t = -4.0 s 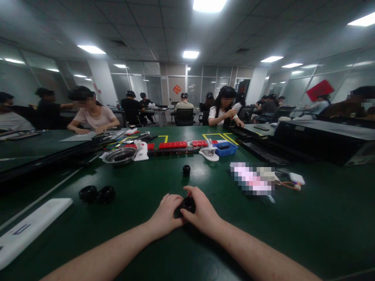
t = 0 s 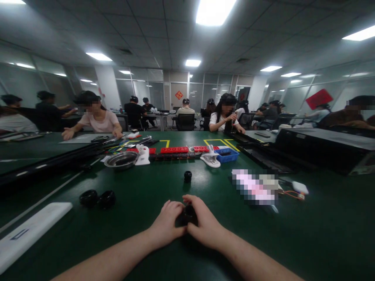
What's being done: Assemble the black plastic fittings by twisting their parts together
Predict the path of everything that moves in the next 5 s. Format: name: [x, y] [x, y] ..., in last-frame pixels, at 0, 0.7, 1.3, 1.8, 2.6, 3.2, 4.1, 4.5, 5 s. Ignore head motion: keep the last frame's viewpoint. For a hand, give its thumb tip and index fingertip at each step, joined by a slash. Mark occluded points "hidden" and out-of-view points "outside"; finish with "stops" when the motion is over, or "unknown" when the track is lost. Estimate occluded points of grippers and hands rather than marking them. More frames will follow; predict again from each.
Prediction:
right hand: [191, 223]/[183, 198] [187, 220]/[185, 197] [189, 222]/[185, 198] [190, 222]/[184, 198] [184, 224]/[186, 194] [188, 222]/[183, 198] [183, 220]/[187, 194] [191, 223]/[184, 197] [190, 224]/[182, 199]

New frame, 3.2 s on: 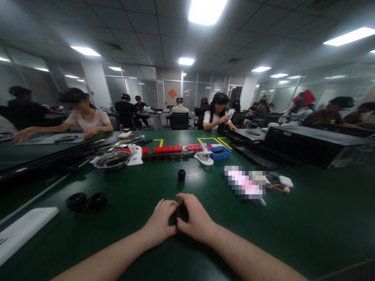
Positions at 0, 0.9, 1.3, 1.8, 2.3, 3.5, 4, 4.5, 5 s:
black plastic fitting nut: [173, 218] [173, 217] [173, 219] [174, 218] [174, 218] [173, 219] [173, 219] [175, 216] [78, 243]
black plastic fitting body: [182, 212] [182, 213] [182, 213] [182, 214] [183, 212] [184, 213] [184, 212] [193, 194] [188, 203]
left hand: [182, 225]/[183, 211] [181, 226]/[182, 212] [181, 225]/[182, 210] [180, 225]/[182, 210] [181, 225]/[182, 211] [182, 226]/[184, 212] [183, 226]/[183, 211] [179, 223]/[177, 213] [84, 248]/[86, 234]
right hand: [182, 220]/[177, 197] [177, 218]/[180, 192] [184, 221]/[177, 196] [183, 222]/[175, 198] [182, 220]/[176, 197] [178, 220]/[179, 194] [178, 222]/[180, 194] [189, 196]/[193, 181] [183, 202]/[189, 187]

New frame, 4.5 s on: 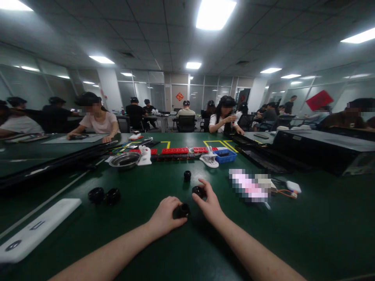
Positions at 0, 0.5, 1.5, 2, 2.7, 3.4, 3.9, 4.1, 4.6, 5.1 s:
black plastic fitting nut: [182, 212] [99, 229] [90, 215] stops
black plastic fitting body: [199, 192] [194, 199] [185, 212] [162, 202] [82, 208] [89, 210] stops
black plastic fitting: [187, 176] [187, 176] [187, 176] [187, 176] [187, 176] [187, 176] [187, 176] [188, 177] [192, 208] [188, 206]
left hand: [185, 219]/[183, 209] [104, 233]/[105, 222] [180, 209]/[185, 220] [160, 206]/[167, 198] [90, 203]/[73, 204] unknown
right hand: [195, 195]/[199, 181] [189, 200]/[194, 186] [185, 222]/[188, 195] [184, 227]/[183, 197] [185, 208]/[182, 196] [185, 210]/[182, 200] [191, 202]/[188, 195] [194, 199]/[190, 192] [188, 211]/[187, 194] [189, 211]/[187, 193]

